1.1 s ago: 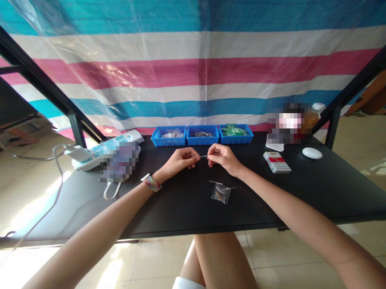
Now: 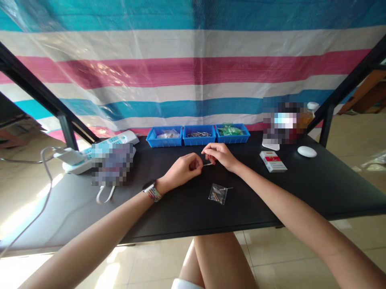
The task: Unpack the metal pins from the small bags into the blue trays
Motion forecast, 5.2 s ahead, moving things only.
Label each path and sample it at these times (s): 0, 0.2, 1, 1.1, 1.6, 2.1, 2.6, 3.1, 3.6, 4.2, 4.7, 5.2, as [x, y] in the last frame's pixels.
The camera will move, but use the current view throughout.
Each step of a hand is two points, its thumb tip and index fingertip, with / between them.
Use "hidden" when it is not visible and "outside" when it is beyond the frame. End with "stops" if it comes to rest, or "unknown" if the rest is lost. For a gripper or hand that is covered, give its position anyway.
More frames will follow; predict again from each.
metal pin: [207, 165] [199, 154] [199, 154] [198, 154] [199, 154] [199, 153] [210, 138] hidden hidden hidden hidden hidden
metal pin: [229, 188] [229, 188] [229, 188] [229, 188] [229, 188] [229, 188] [229, 188] [229, 188] [217, 160] [198, 155] stops
left hand: [201, 169]/[201, 169] [197, 159]/[194, 159] [196, 154]/[193, 158] [196, 153]/[192, 159] [197, 154]/[193, 155] [197, 155]/[193, 154] [196, 157]/[191, 155] [194, 158]/[192, 156] [194, 158]/[193, 156] [197, 155]/[195, 161] [197, 155]/[193, 156] [195, 152]/[192, 159]
right hand: [204, 151]/[203, 155] [201, 152]/[204, 158] [201, 154]/[204, 153] [201, 154]/[204, 152] [202, 155]/[205, 154] [201, 155]/[205, 154] [213, 140]/[211, 138] [231, 190]/[229, 189] [221, 164]/[211, 161] [198, 157]/[202, 155] [201, 154]/[205, 153] [202, 155]/[205, 154]

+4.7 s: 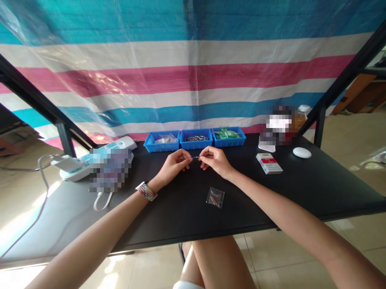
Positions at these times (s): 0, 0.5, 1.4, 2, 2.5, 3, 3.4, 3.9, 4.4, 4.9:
metal pin: [195, 157] [195, 158] [202, 147] hidden hidden hidden hidden hidden hidden hidden
small clear bag of pins: [215, 197] [215, 197] [215, 197] [215, 199] [202, 185] [196, 168] [194, 160] [179, 149] hidden hidden
red and white box: [269, 164] [269, 164] [269, 164] [269, 164] [269, 164] [269, 164] [269, 164] [269, 164] [280, 163] [299, 166]
left hand: [194, 159]/[190, 160] [192, 156]/[189, 164] [191, 160]/[188, 160] [190, 159]/[189, 160] [193, 161]/[193, 163] [197, 165]/[193, 163] [191, 154]/[191, 171] [182, 149]/[178, 146] [162, 140]/[155, 131] [161, 148]/[159, 142]
right hand: [198, 158]/[202, 157] [199, 159]/[202, 158] [203, 151]/[205, 149] [212, 202]/[212, 189] [197, 180]/[195, 173] [195, 163]/[198, 159] [197, 161]/[199, 162] [214, 161]/[208, 158] [284, 174]/[280, 164] [301, 176]/[298, 163]

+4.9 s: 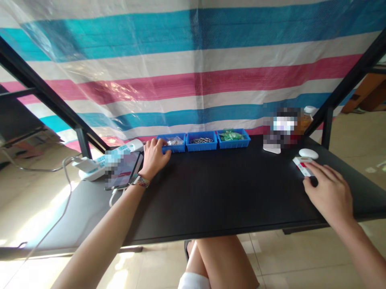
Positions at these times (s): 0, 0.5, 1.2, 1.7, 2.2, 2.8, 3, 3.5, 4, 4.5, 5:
blue plastic tray: [169, 143] [170, 152] [233, 177] [220, 171] [221, 157] [212, 145] [197, 143] [165, 148] [166, 145] stops
blue plastic tray: [201, 141] [201, 141] [201, 141] [201, 141] [201, 141] [201, 141] [202, 141] [202, 142] [202, 147] [203, 148] [202, 150]
bunch of small clear bags: [174, 141] [175, 151] [202, 168] [222, 182] [214, 180] stops
left hand: [169, 149]/[167, 144] [170, 158]/[170, 157] [233, 172]/[230, 177] [218, 183]/[221, 178] [211, 183]/[218, 180] [190, 157]/[200, 160] [193, 149]/[192, 144] [156, 151]/[154, 148] [160, 144]/[156, 139] [167, 142]/[166, 143] [172, 148]/[174, 146]
right hand: [308, 177]/[304, 164] [302, 185]/[298, 177] [236, 172]/[227, 164] [216, 167]/[210, 163] [218, 159]/[209, 146] [220, 135]/[208, 141] [206, 136]/[200, 136] [215, 150]/[206, 142] [213, 148]/[211, 146] [215, 145]/[220, 145] [216, 150]/[219, 152]

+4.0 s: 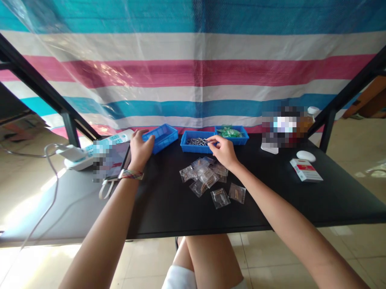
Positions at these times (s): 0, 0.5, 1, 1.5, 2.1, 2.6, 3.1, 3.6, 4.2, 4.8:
blue plastic tray: [197, 142] [198, 144] [198, 145] [197, 148] [217, 147] [229, 146] [219, 153] [216, 155] [227, 142] [207, 134]
bunch of small clear bags: [206, 177] [206, 177] [206, 177] [206, 177] [206, 177] [217, 180] [217, 181] [217, 186] stops
pile of loose metal pins: [197, 141] [198, 143] [198, 144] [197, 146] [213, 145] [227, 147] [219, 154] [216, 165] [223, 168] [223, 168]
left hand: [153, 136]/[149, 131] [161, 135]/[160, 136] [166, 142]/[169, 140] [168, 143]/[170, 139] [177, 143]/[181, 135] [220, 189]/[222, 171] [215, 180]/[212, 177] [218, 185]/[214, 179] [219, 191]/[223, 175] [211, 167]/[214, 161]
right hand: [209, 144]/[207, 142] [211, 141]/[217, 142] [212, 146]/[215, 149] [211, 146]/[215, 143] [235, 149]/[231, 139] [245, 154]/[248, 139] [232, 167]/[235, 147] [233, 169]/[231, 155] [240, 159]/[241, 146] [219, 124]/[222, 122]

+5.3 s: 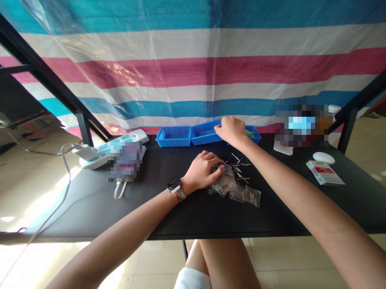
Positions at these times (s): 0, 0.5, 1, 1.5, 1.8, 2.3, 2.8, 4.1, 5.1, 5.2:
blue plastic tray: [247, 135] [247, 135] [247, 135] [247, 135] [247, 135] [247, 135] [247, 135] [247, 139] [258, 161] [255, 161]
bunch of small green bags: [248, 132] [248, 132] [248, 132] [248, 132] [248, 132] [248, 132] [248, 132] [245, 135] [257, 157] [254, 156]
right hand: [220, 125]/[223, 126] [216, 129]/[218, 127] [209, 141]/[208, 141] [196, 137]/[193, 131] [177, 141]/[185, 135] [187, 139]/[190, 136] [188, 140]/[189, 136] [258, 138]/[260, 141] [275, 160]/[280, 155] [272, 161]/[276, 154]

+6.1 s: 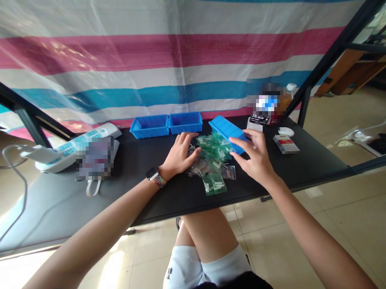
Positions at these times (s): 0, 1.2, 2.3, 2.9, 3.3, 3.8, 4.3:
blue plastic tray: [229, 133] [217, 119] stops
bunch of small clear bags: [206, 169] [206, 169] [218, 170] [195, 166] [190, 160] [195, 162] [195, 162]
bunch of small green bags: [214, 154] [217, 150] [205, 156] [205, 155] [198, 148] [194, 138] [197, 131]
left hand: [201, 149]/[200, 136] [203, 155]/[206, 145] [213, 175]/[200, 144] [197, 177]/[202, 146] [199, 154]/[196, 145] [185, 128]/[181, 136] [177, 134]/[175, 137]
right hand: [235, 152]/[229, 140] [230, 112]/[232, 110] [202, 145]/[195, 136] [213, 188]/[203, 148] [201, 157]/[198, 148] [194, 138]/[198, 139] [202, 124]/[205, 129]

